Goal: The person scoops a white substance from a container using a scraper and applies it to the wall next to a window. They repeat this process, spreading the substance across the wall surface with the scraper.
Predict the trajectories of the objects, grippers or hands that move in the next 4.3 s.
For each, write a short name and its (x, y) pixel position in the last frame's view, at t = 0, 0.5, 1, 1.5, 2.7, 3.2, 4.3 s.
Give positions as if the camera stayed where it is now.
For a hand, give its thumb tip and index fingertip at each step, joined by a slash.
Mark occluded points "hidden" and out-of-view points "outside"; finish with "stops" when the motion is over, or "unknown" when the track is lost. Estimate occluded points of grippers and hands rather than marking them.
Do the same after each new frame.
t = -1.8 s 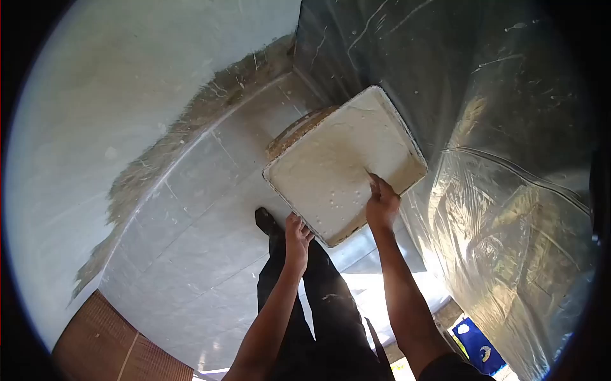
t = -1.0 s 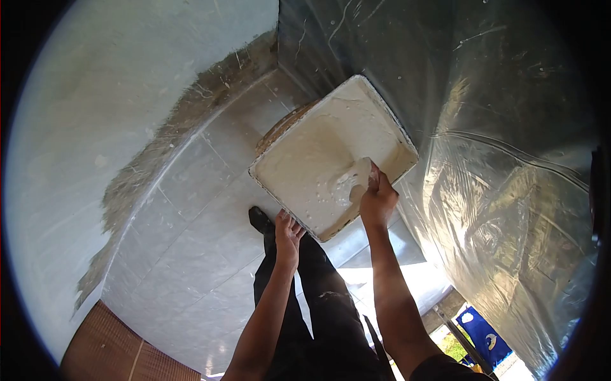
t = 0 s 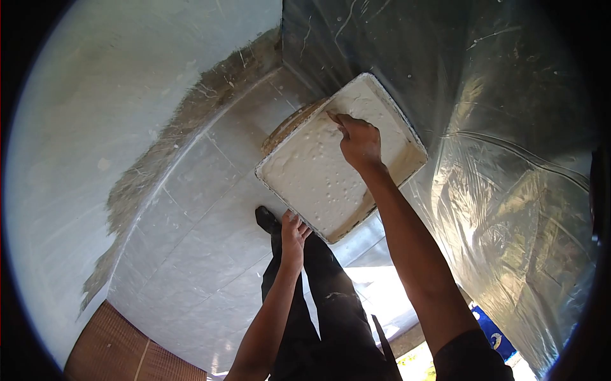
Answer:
red plastic scraper: (336, 120) (352, 112) (372, 106) (358, 101) (398, 150) (393, 153) (315, 222)
right hand: (349, 121)/(344, 113) (360, 113)/(353, 102) (375, 112)/(371, 101) (368, 106)/(359, 95) (413, 152)/(408, 140) (397, 166)/(392, 155) (334, 232)/(325, 213)

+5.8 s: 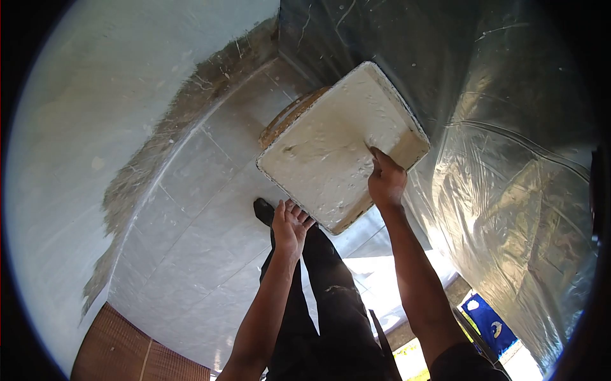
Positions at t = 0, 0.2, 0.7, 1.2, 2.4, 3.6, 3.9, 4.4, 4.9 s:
red plastic scraper: (371, 152) (369, 161) (383, 196) (389, 211) (378, 192) (373, 210) (361, 223) (382, 217) (400, 224)
left hand: (282, 200)/(299, 194) (289, 202)/(305, 197) (298, 204)/(309, 200) (298, 204)/(307, 198) (299, 205)/(307, 198) (296, 205)/(300, 194) (296, 205)/(301, 195) (298, 204)/(306, 199) (301, 232)/(291, 225)
right hand: (381, 164)/(374, 148) (379, 169)/(374, 157) (391, 200)/(390, 193) (394, 219)/(395, 213) (390, 205)/(376, 195) (380, 222)/(368, 217) (369, 234)/(357, 231) (389, 227)/(384, 211) (411, 237)/(403, 217)

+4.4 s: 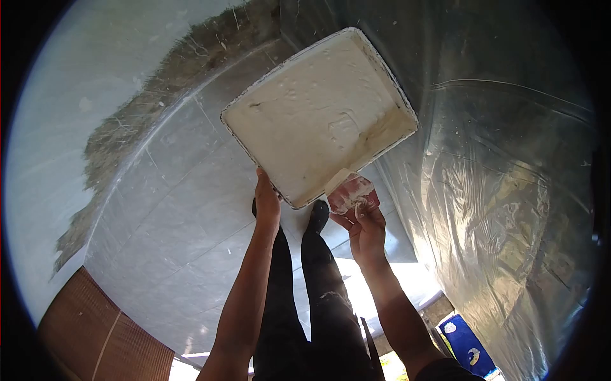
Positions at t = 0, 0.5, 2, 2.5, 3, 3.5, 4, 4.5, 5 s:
red plastic scraper: (351, 193) (369, 199) hidden hidden hidden hidden hidden hidden hidden
left hand: (259, 166)/(273, 167) (253, 194)/(247, 188) unknown
right hand: (358, 205)/(355, 187) (382, 216)/(375, 192) unknown

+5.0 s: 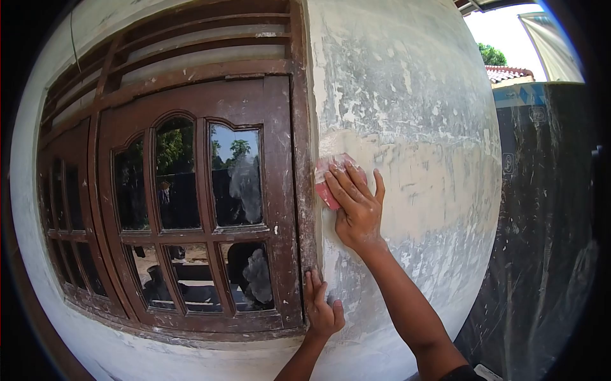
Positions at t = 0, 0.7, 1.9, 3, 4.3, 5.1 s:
red plastic scraper: (336, 179) (347, 165) (362, 269) (335, 243) (354, 264) (331, 281)
left hand: (338, 298)/(324, 282) (338, 299)/(323, 283) (337, 299)/(323, 283) (333, 307)/(320, 290) (332, 316)/(319, 298) (333, 315)/(317, 297)
right hand: (347, 201)/(330, 175) (359, 188)/(342, 160) (368, 288)/(357, 271) (340, 263)/(327, 244) (355, 279)/(347, 263) (336, 295)/(323, 276)

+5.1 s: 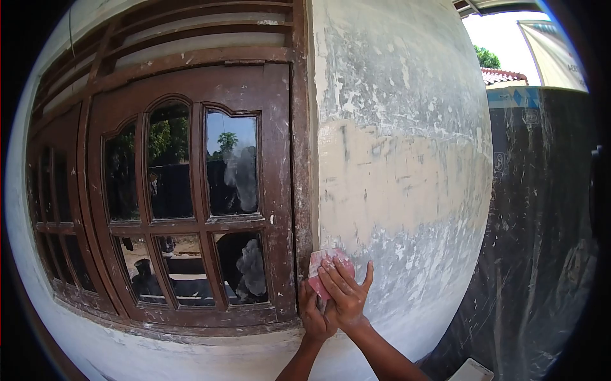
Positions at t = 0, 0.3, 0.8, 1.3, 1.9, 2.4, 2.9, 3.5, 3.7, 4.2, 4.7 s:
red plastic scraper: (328, 271) (324, 216) (375, 201) (370, 272) (353, 316) (359, 302) (454, 367) (489, 372) outside outside outside
left hand: (329, 307)/(313, 289) (329, 309)/(313, 291) (328, 307)/(315, 291) (330, 306)/(317, 290) (330, 306)/(316, 290) (338, 327)/(317, 311) (436, 372)/(419, 369) outside outside outside outside
right hand: (333, 286)/(321, 267) (329, 237)/(317, 219) (379, 224)/(371, 197) (373, 289)/(364, 271) (356, 330)/(345, 318) (362, 314)/(352, 305) (458, 368)/(453, 364) (492, 372)/(488, 370) outside outside outside

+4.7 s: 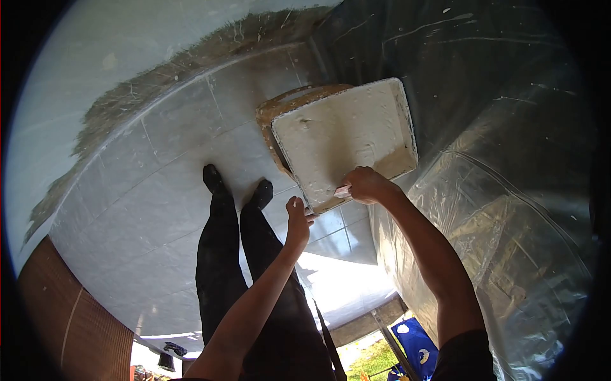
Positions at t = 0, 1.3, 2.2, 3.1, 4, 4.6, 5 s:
red plastic scraper: (344, 191) (376, 177) (354, 201) (340, 195) (344, 246) hidden hidden
left hand: (296, 198)/(296, 197) (283, 202)/(282, 199) (279, 200)/(279, 197) (279, 204)/(277, 201) (219, 210)/(233, 195) unknown
right hand: (356, 188)/(344, 188) (381, 175)/(374, 163) (363, 199)/(363, 187) (353, 195)/(339, 194) (362, 253)/(353, 229) unknown

